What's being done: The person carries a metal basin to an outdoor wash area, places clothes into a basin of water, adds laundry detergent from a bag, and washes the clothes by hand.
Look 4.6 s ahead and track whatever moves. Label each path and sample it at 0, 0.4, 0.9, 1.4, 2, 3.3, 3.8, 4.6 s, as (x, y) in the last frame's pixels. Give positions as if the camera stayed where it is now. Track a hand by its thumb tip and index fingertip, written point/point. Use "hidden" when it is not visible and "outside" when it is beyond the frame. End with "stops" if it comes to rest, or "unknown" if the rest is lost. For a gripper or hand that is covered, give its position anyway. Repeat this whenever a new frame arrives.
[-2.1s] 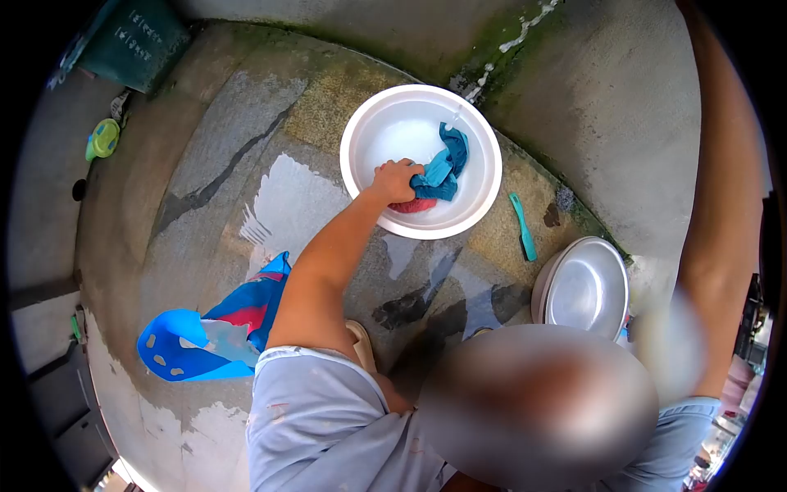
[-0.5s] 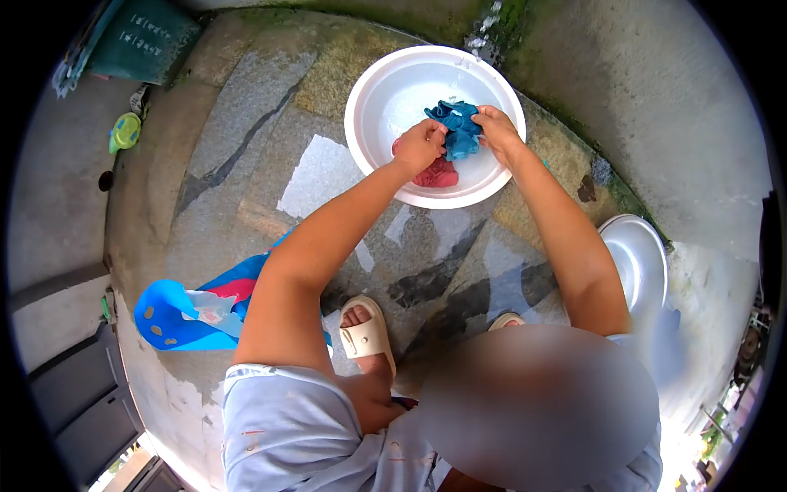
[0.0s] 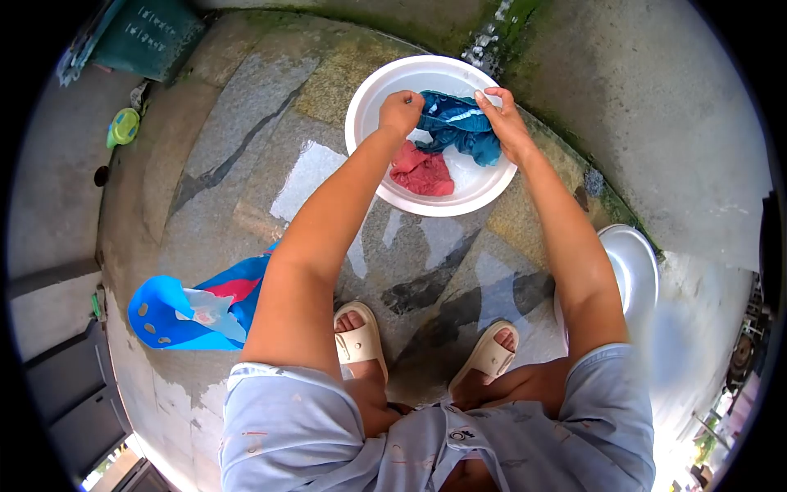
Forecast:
teal garment: (457, 125) (451, 113) (454, 103) (427, 135) (438, 139) (391, 120) (421, 133) (418, 126)
left hand: (424, 98)/(425, 105) (434, 79)/(424, 74) (431, 97)/(417, 90) (412, 127)/(412, 135) (422, 118)/(434, 124) (386, 106)/(407, 107) (403, 145)/(402, 142) (398, 101)/(410, 109)
right hand: (476, 101)/(479, 100) (489, 91)/(490, 93) (484, 106)/(480, 99) (448, 119)/(455, 104) (447, 105)/(449, 115) (373, 126)/(380, 128) (466, 137)/(466, 128) (434, 101)/(441, 105)

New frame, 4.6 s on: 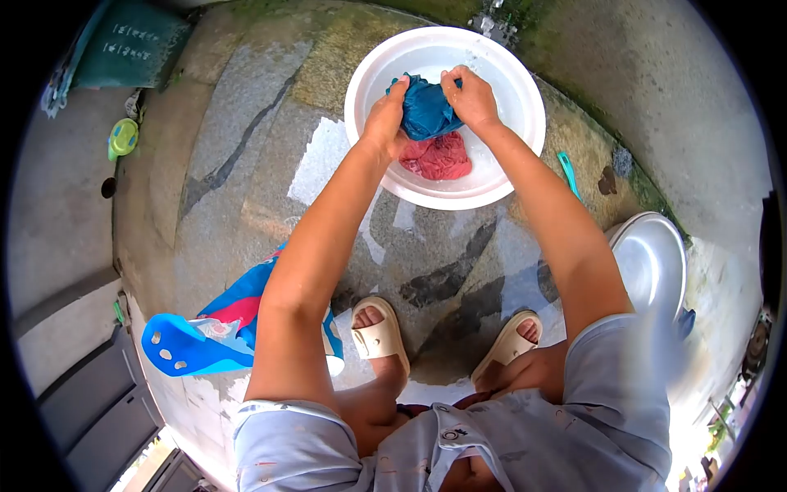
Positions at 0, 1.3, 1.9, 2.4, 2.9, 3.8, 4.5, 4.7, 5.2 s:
teal garment: (427, 108) (422, 93) stops
pink garment: (437, 156) (439, 84) (441, 92) (453, 134) (437, 144) (434, 117) (446, 138) (432, 133) (453, 133)
left hand: (400, 82)/(416, 90) (407, 53)/(401, 51) (412, 57)/(404, 49) (421, 158)/(428, 138) (411, 128)/(429, 139) (427, 133)/(417, 121) (425, 101)/(442, 105) (411, 99)/(412, 104) (425, 137)/(382, 102)
right hand: (442, 79)/(451, 82) (489, 70)/(480, 70) (489, 83)/(495, 76) (506, 139)/(501, 139) (432, 118)/(439, 103) (450, 104)/(459, 100) (465, 110)/(466, 105) (560, 129)/(557, 113) (624, 244)/(621, 233)

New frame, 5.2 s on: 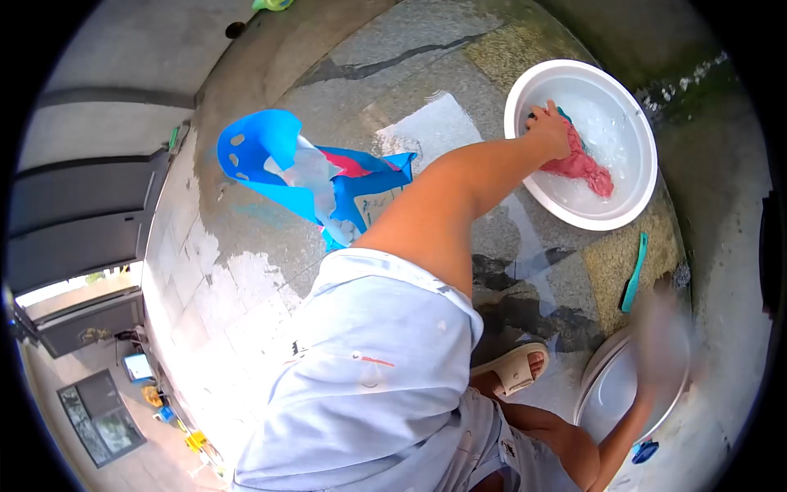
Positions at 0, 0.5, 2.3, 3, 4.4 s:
blue detergent bag: (314, 172) (314, 172) (494, 184) hidden (685, 415)
metal basin: (625, 387) (625, 387) (628, 376) (647, 305) (647, 305)
left hand: (562, 148)/(544, 102) (559, 154)/(569, 132) unknown
right hand: (656, 331)/(659, 321) (477, 56)/(457, 38) (583, 408)/(584, 401) (603, 367)/(593, 349) (690, 402)/(691, 402)

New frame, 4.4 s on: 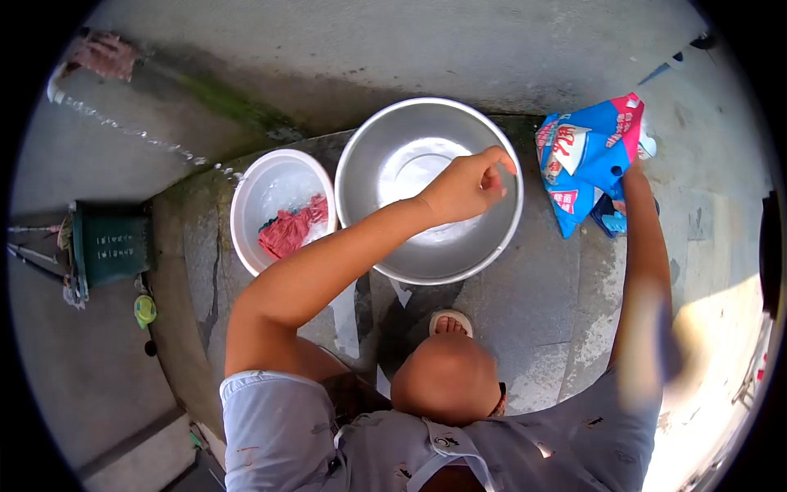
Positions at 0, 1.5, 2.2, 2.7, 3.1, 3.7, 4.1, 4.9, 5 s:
white plastic basin: (283, 214) (283, 226) (285, 252) (264, 319) (255, 320) stops
blue detergent bag: (590, 157) (514, 180) stops
metal basin: (428, 191) (428, 191) (428, 191) (455, 184) (455, 183) (371, 172) (287, 200) stops
left hand: (501, 193)/(512, 176) (270, 275)/(264, 264) (255, 300)/(253, 288) (246, 357)/(242, 349) (231, 292)/(223, 281) (296, 261)/(296, 248) (256, 272)/(256, 268) (329, 317)/(331, 300) (332, 329)/(333, 312)
right hand: (597, 133)/(600, 130) (618, 176)/(618, 177) (404, 178)/(394, 168) (513, 215)/(510, 228) (476, 243)/(485, 247) (401, 253)/(409, 242) (309, 212)/(317, 214) (279, 243)/(285, 255) (268, 267)/(273, 279)

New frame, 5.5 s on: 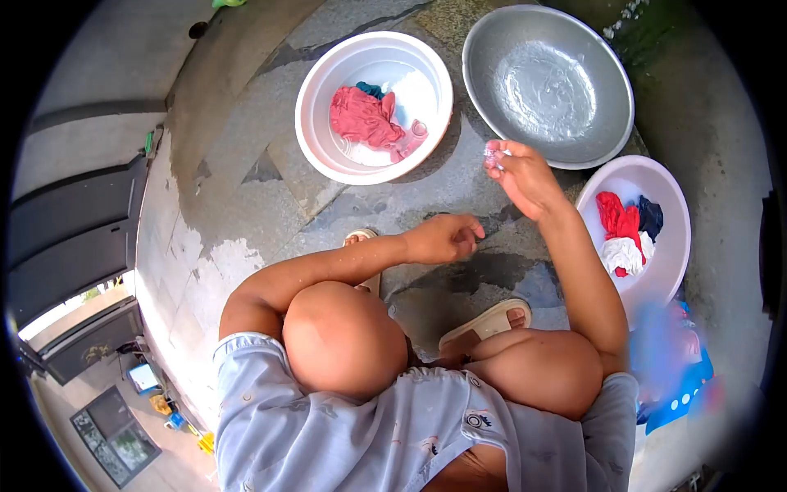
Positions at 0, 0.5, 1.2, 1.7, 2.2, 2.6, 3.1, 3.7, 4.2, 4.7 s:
pink garment: (370, 121) (378, 121) (356, 114) (403, 130) (334, 138) (339, 125) (358, 126) (343, 93) (369, 138) (361, 123)
left hand: (469, 247)/(478, 238) (362, 120)/(335, 96) (334, 108)/(323, 101) (346, 103)/(357, 98) (309, 103)/(341, 85) (308, 98)/(332, 84) (320, 101)/(339, 88) (327, 100)/(348, 89) (342, 95)/(363, 85) (334, 93)/(348, 86)
right hand: (493, 155)/(486, 148) (442, 102)/(433, 103) (404, 107)/(399, 108) (361, 131)/(364, 107) (318, 142)/(321, 130) (352, 91)/(345, 88) (372, 89)/(370, 83) (316, 116)/(333, 94) (351, 83)/(370, 71) (350, 80)/(357, 76)

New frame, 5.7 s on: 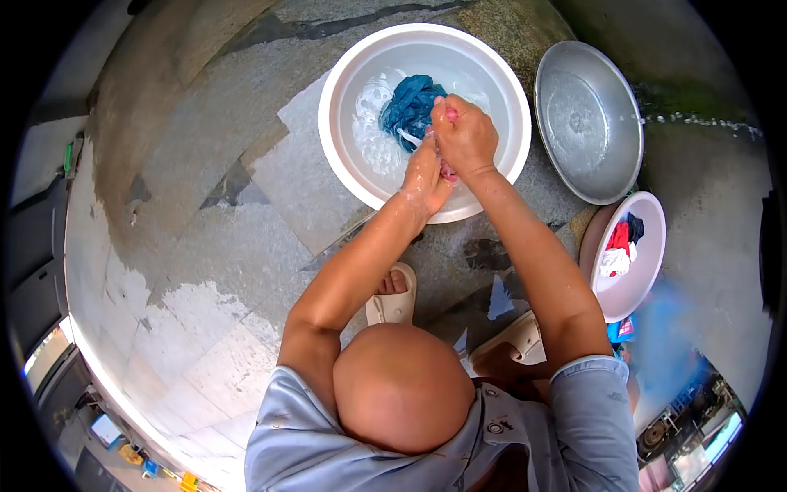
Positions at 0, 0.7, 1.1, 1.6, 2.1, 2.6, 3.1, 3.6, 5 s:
teal garment: (409, 108) (409, 108) (402, 102) (419, 123) (400, 121) (440, 108) (460, 147) stops
pink garment: (449, 141) (452, 111) (403, 139) (428, 167) (434, 128) (399, 133) (430, 119) (432, 114) (388, 122)
left hand: (435, 123)/(453, 123) (436, 100)/(441, 98) (397, 126)/(395, 119) (402, 116)/(418, 117) (400, 110)/(415, 116) (385, 111)/(389, 111) (415, 100)/(424, 100) (396, 110)/(391, 118) (375, 116)/(395, 113)
right hand: (438, 105)/(447, 121) (478, 76)/(470, 90) (411, 102)/(408, 86) (426, 94)/(435, 108) (398, 134)/(407, 136) (479, 88)/(476, 87) (429, 120)/(439, 99) (451, 100)/(463, 93) (372, 141)/(381, 144)

